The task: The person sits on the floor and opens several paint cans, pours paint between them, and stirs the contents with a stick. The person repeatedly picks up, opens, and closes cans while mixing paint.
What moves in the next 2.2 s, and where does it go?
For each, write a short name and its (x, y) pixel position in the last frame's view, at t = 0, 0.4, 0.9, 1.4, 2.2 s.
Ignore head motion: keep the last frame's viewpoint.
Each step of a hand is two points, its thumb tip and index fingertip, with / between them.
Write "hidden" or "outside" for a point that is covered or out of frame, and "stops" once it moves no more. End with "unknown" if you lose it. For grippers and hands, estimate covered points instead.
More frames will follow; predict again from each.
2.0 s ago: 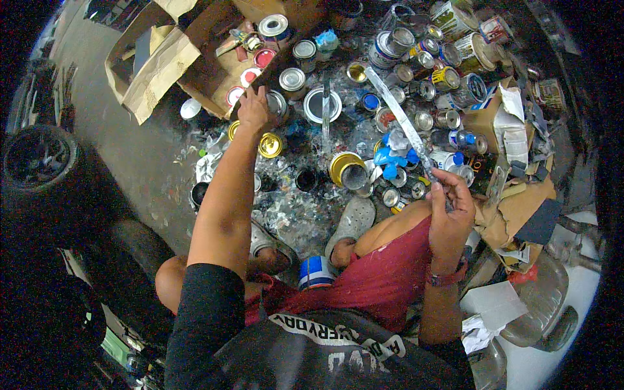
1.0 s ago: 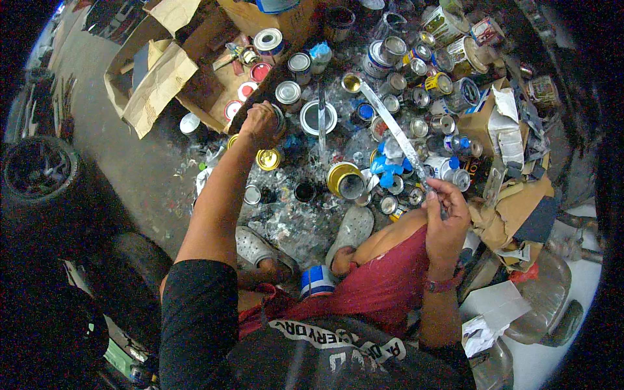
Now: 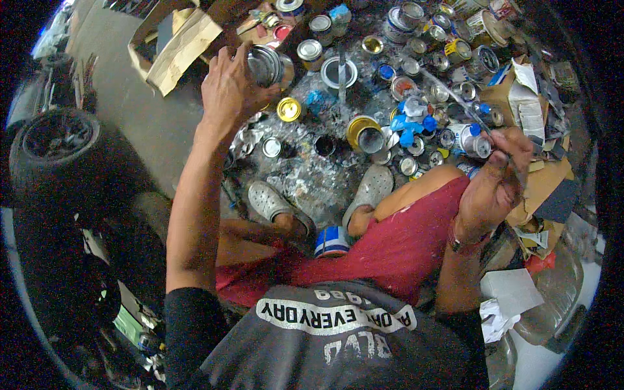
long metal stirring stick: (472, 114) (407, 156) (371, 179) (360, 181) (363, 177)
medium silver paint can: (267, 68) (283, 166) (295, 175) stops
round silver can lid: (261, 66) (283, 165) (294, 173) stops
left hand: (272, 84)/(249, 40) (299, 178)/(269, 152) (307, 188)/(283, 160) stops
right hand: (494, 149)/(492, 130) (296, 149)/(301, 147) (318, 171)/(320, 171) (315, 173)/(321, 174) (313, 174)/(319, 174)

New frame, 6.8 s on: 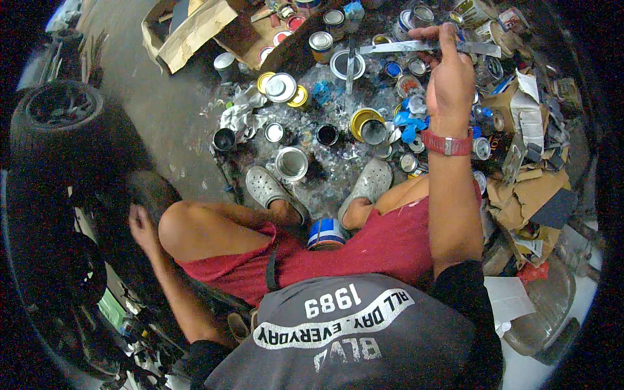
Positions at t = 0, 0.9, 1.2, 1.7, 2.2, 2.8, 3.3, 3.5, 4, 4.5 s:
long metal stirring stick: (427, 47) (451, 22) (447, 31) (430, 52) (420, 61) (364, 40) (293, 143) (341, 86) (537, 175) (468, 185)
small orange-labelled can with silver lid: (321, 46) (328, 46) (319, 39) (327, 140) (333, 169) stops
paint spray gun with metal cup: (223, 150) (223, 150) (223, 150) (223, 150) (223, 150) (223, 150) (230, 154) (227, 154) (125, 133) (217, 67)
left hand: (131, 194)/(124, 190) (317, 49)/(323, 37) (310, 53)/(304, 29) (316, 160)/(318, 123) (331, 178)/(343, 159) (165, 156)/(158, 146) (234, 171)/(223, 167) (228, 171)/(222, 170) (135, 142)/(136, 138) (207, 81)/(210, 79)
right hand: (448, 25)/(415, 33) (461, 25)/(432, 33) (452, 15)/(424, 23) (456, 19)/(431, 26) (429, 28)/(402, 39) (355, 44)/(356, 57) (338, 145)/(328, 133) (384, 102)/(367, 78) (526, 179)/(526, 165) (432, 201)/(439, 192)

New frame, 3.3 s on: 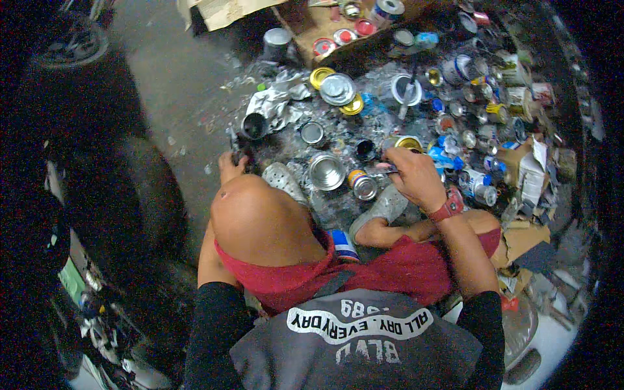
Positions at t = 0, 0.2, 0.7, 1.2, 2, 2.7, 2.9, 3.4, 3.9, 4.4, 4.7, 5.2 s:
long metal stirring stick: (392, 170) (456, 139) (536, 227) (468, 214) (456, 211) stops
paint spray gun with metal cup: (246, 139) (240, 138) (139, 86) (317, 47) (371, 128) (479, 167) (475, 179) (468, 186) (482, 179) (385, 41) (345, 57) (368, 57)
black rectangular GOLD thinner tin: hidden hidden (453, 248) (453, 248) (453, 248) (464, 254) (479, 264) (484, 262) (469, 258) (451, 247) (447, 248) (445, 254)
left hand: (243, 158)/(231, 151) (235, 156)/(228, 153) (145, 101)/(146, 96) (292, 56)/(288, 54) (353, 133)/(349, 128) (474, 161)/(475, 142) (473, 172)/(477, 155) (468, 173)/(479, 161) (482, 173)/(479, 152) (381, 52)/(366, 65) (347, 67)/(341, 85) (362, 68)/(353, 89)
right hand: (396, 170)/(392, 156) (459, 151)/(455, 125) (531, 235)/(532, 224) (442, 231)/(449, 224) (412, 239)/(423, 244) (450, 264)/(475, 268) (466, 282)/(496, 273) (475, 281)/(507, 258) (458, 270)/(481, 274) (441, 253)/(458, 267) (438, 256)/(454, 270) (431, 259)/(448, 270)

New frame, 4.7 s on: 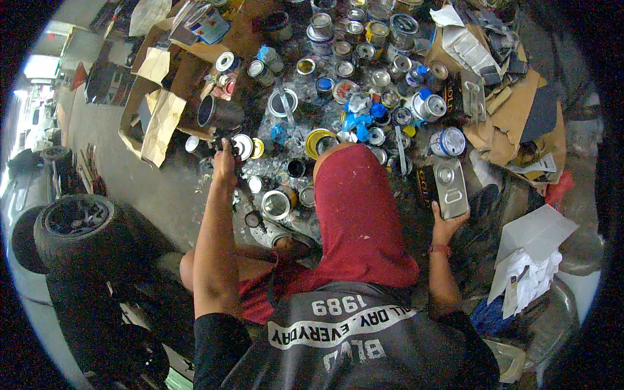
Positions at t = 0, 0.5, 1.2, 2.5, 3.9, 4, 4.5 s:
paint spray gun with metal cup: (220, 130) (220, 124) (220, 111) (243, 10) (392, 143) (393, 144) (343, 88)
black rectangular GOLD thinner tin: (444, 189) (450, 195) (458, 184) (444, 186) (454, 186) (455, 184) (454, 178)
left hand: (229, 133)/(241, 143) (220, 134)/(234, 147) (221, 125)/(233, 138) (257, 23)/(227, 24) (378, 145)/(374, 126) (375, 146)/(373, 127) (341, 100)/(338, 104)
right hand: (438, 203)/(469, 203) (437, 210)/(468, 207) (443, 185)/(473, 175) (429, 193)/(464, 182) (454, 208)/(446, 166) (453, 208)/(448, 164) (444, 198)/(464, 168)

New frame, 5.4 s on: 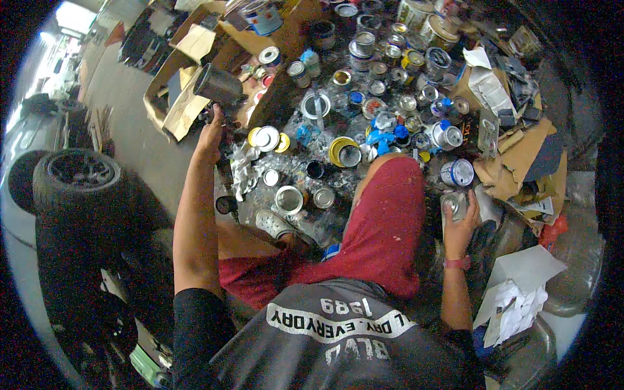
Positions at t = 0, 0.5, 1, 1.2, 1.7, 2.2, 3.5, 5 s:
paint spray gun with metal cup: (214, 100) (199, 166) (193, 177) (193, 178) (195, 174) (196, 175) (219, 197) (237, 213)
black rectangular GOLD thinner tin: (452, 207) (429, 215) hidden hidden hidden hidden hidden hidden
left hand: (216, 105)/(233, 122) (200, 168)/(209, 184) (198, 177)/(210, 191) (198, 177)/(211, 188) (199, 176)/(211, 186) (198, 176)/(210, 187) (222, 195)/(233, 206) (239, 213)/(234, 213)
right hand: (447, 205)/(469, 190) (367, 170)/(383, 142) (365, 161)/(374, 141) (368, 161)/(375, 142) (373, 160)/(379, 143) (370, 160)/(379, 144) (334, 161)/(338, 144) (334, 165)/(338, 149)

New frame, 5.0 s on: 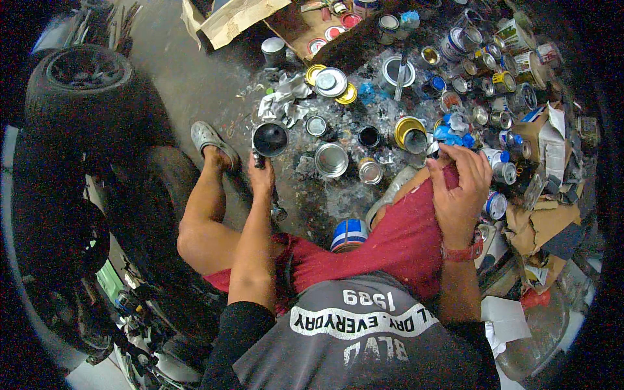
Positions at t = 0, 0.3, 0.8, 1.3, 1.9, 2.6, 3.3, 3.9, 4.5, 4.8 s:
medium silver paint can: (331, 160) (331, 160) (331, 160) (331, 160) (331, 160) (331, 160) (331, 160) (334, 160) (318, 140) (302, 128)
paint spray gun with metal cup: (264, 151) (267, 141) (351, 67) (492, 174) (474, 176) (355, 78) (244, 140) (278, 137) stops
black rectangular GOLD thinner tin: hidden hidden (473, 236) (495, 257) (492, 248) (472, 242) hidden hidden hidden hidden
left hand: (267, 152)/(261, 150) (269, 146)/(261, 153) (346, 76)/(342, 63) (482, 147)/(486, 137) (470, 155)/(468, 152) (353, 85)/(352, 74) (263, 137)/(266, 148) (274, 140)/(272, 143) (271, 141)/(269, 144) (275, 138)/(276, 141)
right hand: (433, 162)/(445, 148) (491, 185)/(498, 174) (459, 240)/(493, 238) (479, 273)/(505, 247) (482, 275)/(499, 237) (462, 247)/(489, 243) (445, 122)/(455, 95) (330, 177)/(339, 138) (321, 163)/(325, 107) (307, 152)/(312, 90)

